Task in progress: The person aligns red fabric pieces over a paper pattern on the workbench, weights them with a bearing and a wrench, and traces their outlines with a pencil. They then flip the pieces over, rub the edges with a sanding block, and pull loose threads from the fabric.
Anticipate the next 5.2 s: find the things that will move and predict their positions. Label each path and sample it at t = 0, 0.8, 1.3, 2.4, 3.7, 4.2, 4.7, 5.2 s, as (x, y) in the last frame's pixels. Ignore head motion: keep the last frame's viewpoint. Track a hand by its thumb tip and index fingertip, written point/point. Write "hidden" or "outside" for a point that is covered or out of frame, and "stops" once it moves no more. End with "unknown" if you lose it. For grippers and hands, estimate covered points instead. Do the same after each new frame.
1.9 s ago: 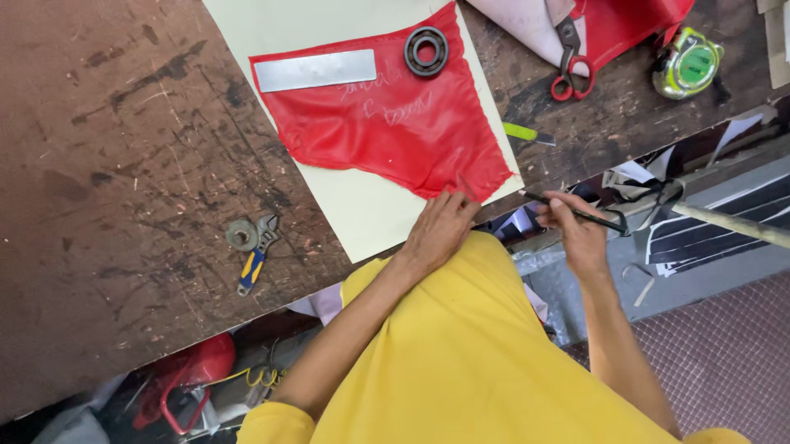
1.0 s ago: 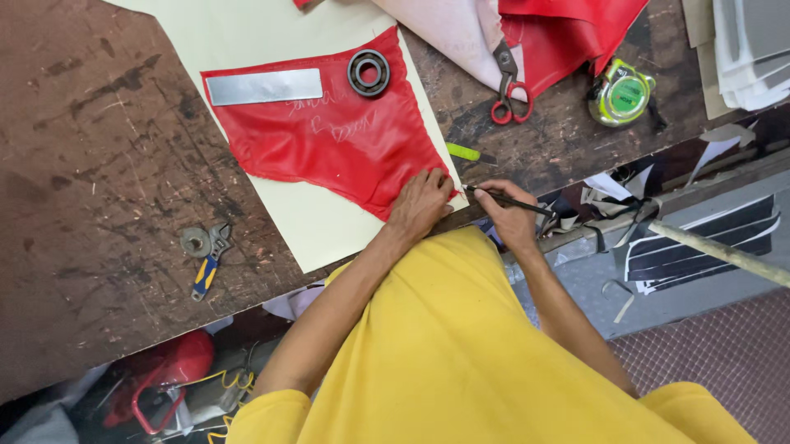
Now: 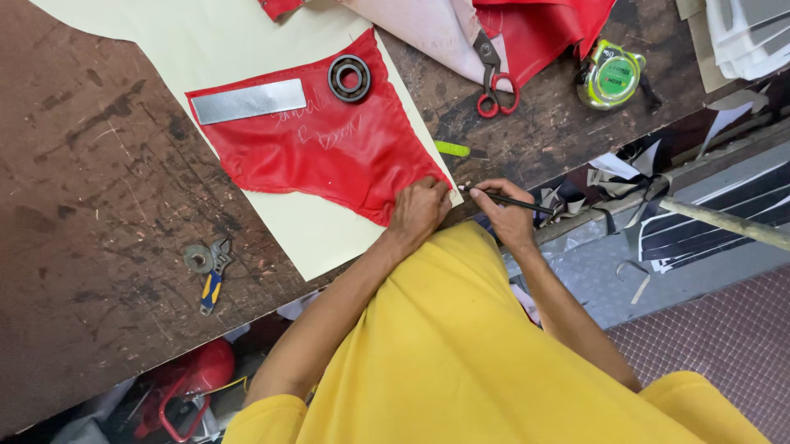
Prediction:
black pen: (506, 200) (499, 207) (494, 207) (486, 220) (522, 189) (505, 138) (503, 160) (503, 160)
left hand: (448, 196)/(445, 190) (444, 199)/(445, 182) (443, 199)/(445, 180) (442, 201)/(444, 182) (429, 209)/(432, 187) (236, 255)/(207, 239) (228, 260)/(207, 247) (195, 279)/(170, 270)
right hand: (475, 193)/(479, 186) (469, 201)/(474, 191) (465, 201)/(468, 191) (459, 203)/(466, 199) (499, 186)/(503, 180) (508, 182)/(525, 176) (442, 204)/(441, 194) (407, 242)/(394, 226)

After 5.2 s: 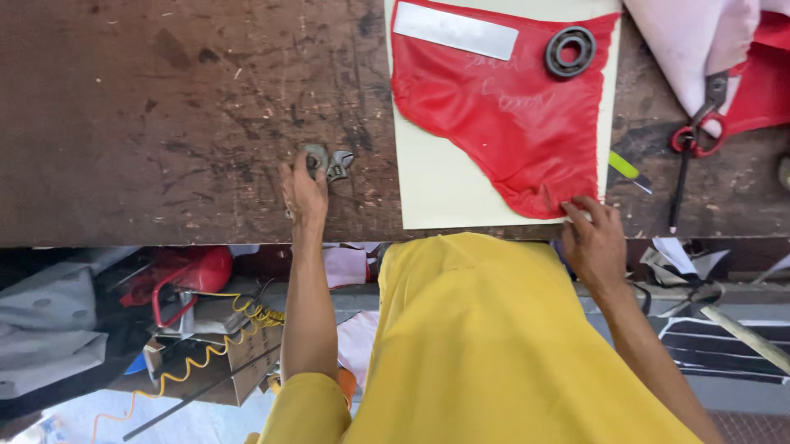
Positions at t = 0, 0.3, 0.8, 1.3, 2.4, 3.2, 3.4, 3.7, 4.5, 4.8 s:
round grey metal disc weight: (314, 159) (312, 160) (535, 156) (565, 199) (574, 198) (577, 198) (569, 195) stops
adjustable wrench with blue and yellow handle: (333, 169) (333, 169) (333, 169) (333, 169) (333, 169) (333, 169) (333, 169) (325, 188) (497, 142) (481, 119)
red tapered fabric piece with white writing: (509, 104) (509, 104) (509, 104) (509, 104) (509, 104) (509, 104) (509, 104) (509, 104) (509, 104) (507, 88)
left hand: (318, 172)/(300, 151) (314, 168)/(305, 153) (535, 168)/(535, 153) (568, 211)/(571, 194) (577, 215)/(592, 189) (582, 212)/(594, 190) (571, 200)/(573, 171) (350, 174)/(337, 150) (418, 122)/(405, 122) (401, 98)/(402, 111)
right hand: (567, 226)/(564, 204) (568, 225)/(567, 205) (579, 237)/(577, 210) (587, 244)/(590, 214) (613, 205)/(621, 203) (616, 202)/(628, 195) (621, 202)/(639, 194) (611, 191)/(621, 183) (470, 157)/(474, 138) (469, 133)/(476, 112)

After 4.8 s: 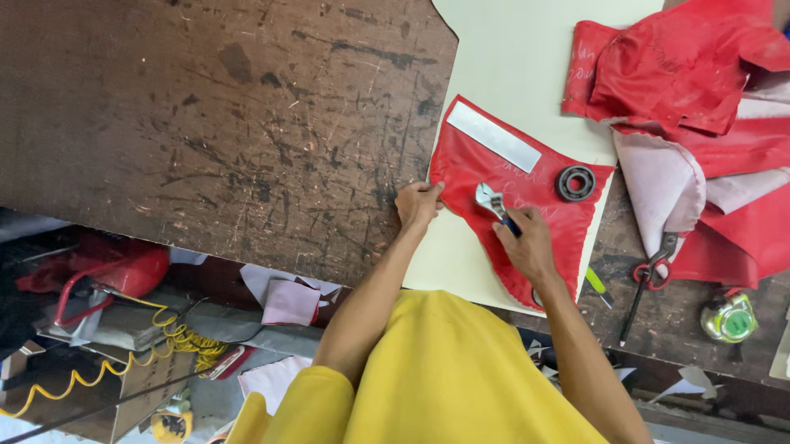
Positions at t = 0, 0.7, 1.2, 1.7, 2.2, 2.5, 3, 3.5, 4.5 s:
adjustable wrench with blue and yellow handle: (502, 215) (463, 191) (469, 204) stops
red tapered fabric piece with white writing: (521, 194) (523, 194) (512, 198) (514, 218) (536, 224) (537, 224) (544, 224) (517, 196) (531, 213)
left hand: (445, 179)/(440, 188) (437, 181)/(434, 186) (440, 186)/(430, 191) (591, 174)/(594, 161) (643, 175)/(645, 169) (644, 170)/(645, 165) (650, 168)/(647, 162) (649, 160)/(647, 156) (556, 303)/(576, 287)
right hand: (497, 225)/(505, 211) (460, 199)/(464, 180) (510, 228)/(521, 211) (585, 313)/(593, 308) (591, 311)/(600, 308) (590, 310)/(599, 306) (588, 309)/(599, 307) (581, 306)/(593, 304) (593, 315)/(599, 314)

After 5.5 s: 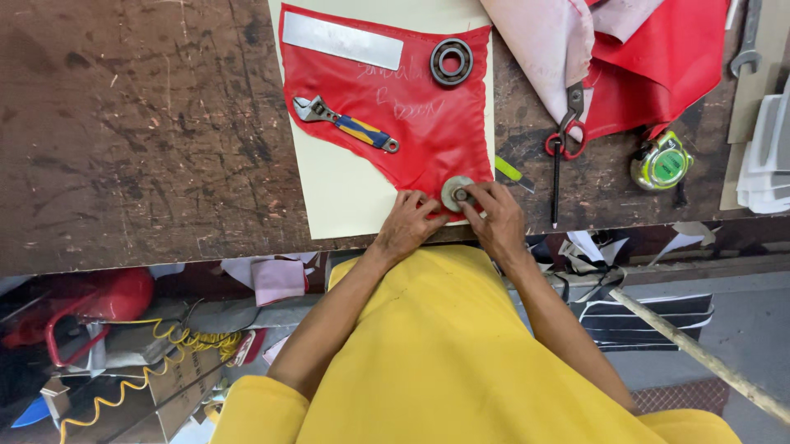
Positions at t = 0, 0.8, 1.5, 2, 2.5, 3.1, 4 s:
round grey metal disc weight: (458, 194) (456, 197) (456, 197) (456, 197) (456, 197) (458, 188) (531, 114)
adjustable wrench with blue and yellow handle: (346, 123) (346, 123) (346, 123) (346, 123) (346, 123) (357, 115) (142, 83)
left hand: (437, 227)/(446, 218) (437, 230)/(439, 219) (438, 228)/(443, 219) (437, 209)/(439, 200) (348, 138)/(341, 119) (342, 113)/(355, 102) (328, 31)/(336, 11)
right hand: (464, 205)/(468, 189) (488, 204)/(503, 193) (495, 197)/(507, 192) (493, 190)/(505, 188) (495, 186)/(509, 179) (452, 195)/(453, 184) (431, 67)/(446, 16)

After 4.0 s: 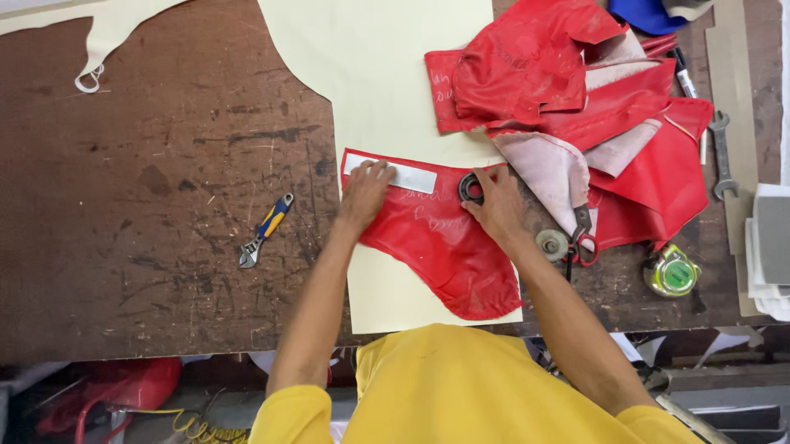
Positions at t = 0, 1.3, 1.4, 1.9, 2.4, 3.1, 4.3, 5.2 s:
dark ball bearing: (474, 189) (530, 218) stops
flat rectangular metal plate: (393, 174) (287, 221) stops
red tapered fabric piece with white writing: (434, 229) (424, 216) (377, 187) (226, 132) stops
long wrinkled red fabric piece with notch: (525, 64) (525, 64) (525, 64) (525, 64) (525, 64) (517, 54) (423, 216) (422, 213)
left hand: (385, 180)/(392, 167) (346, 201)/(334, 197) (301, 170)/(292, 169) (428, 122)/(410, 93) (452, 94)/(435, 92) (492, 41)/(484, 41) (410, 295)/(402, 297) (397, 261)/(389, 277)
right hand: (465, 206)/(476, 171) (519, 238)/(537, 208) (521, 239)/(537, 210) (523, 235)/(539, 204) (523, 229)/(542, 198) (529, 228)/(549, 197) (472, 235)/(475, 212) (387, 200)/(386, 169)

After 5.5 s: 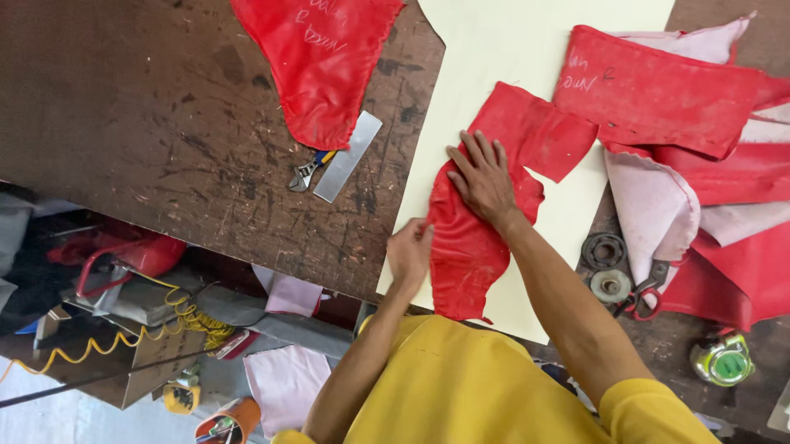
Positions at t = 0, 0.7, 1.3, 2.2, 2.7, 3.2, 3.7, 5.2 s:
long wrinkled red fabric piece with notch: (488, 197) (517, 181) (528, 192) (526, 222) (507, 211) (500, 209) (492, 208) (494, 181)
lime green utility knife: (578, 312) (578, 312) (578, 312) (578, 312) (577, 309) (574, 303) (584, 290) hidden
left hand: (433, 228)/(429, 224) (494, 260)/(500, 247) (504, 285)/(516, 273) (503, 241)/(503, 225) (467, 233)/(460, 215) (450, 211)/(446, 205) (437, 189)/(438, 189) (490, 262)/(507, 244)
right hand: (447, 170)/(448, 143) (501, 190)/(509, 172) (545, 204)/(540, 191) (532, 234)/(526, 220) (581, 317)/(594, 305) (580, 314)/(586, 304) (599, 295)/(590, 282) (545, 212)/(528, 197)

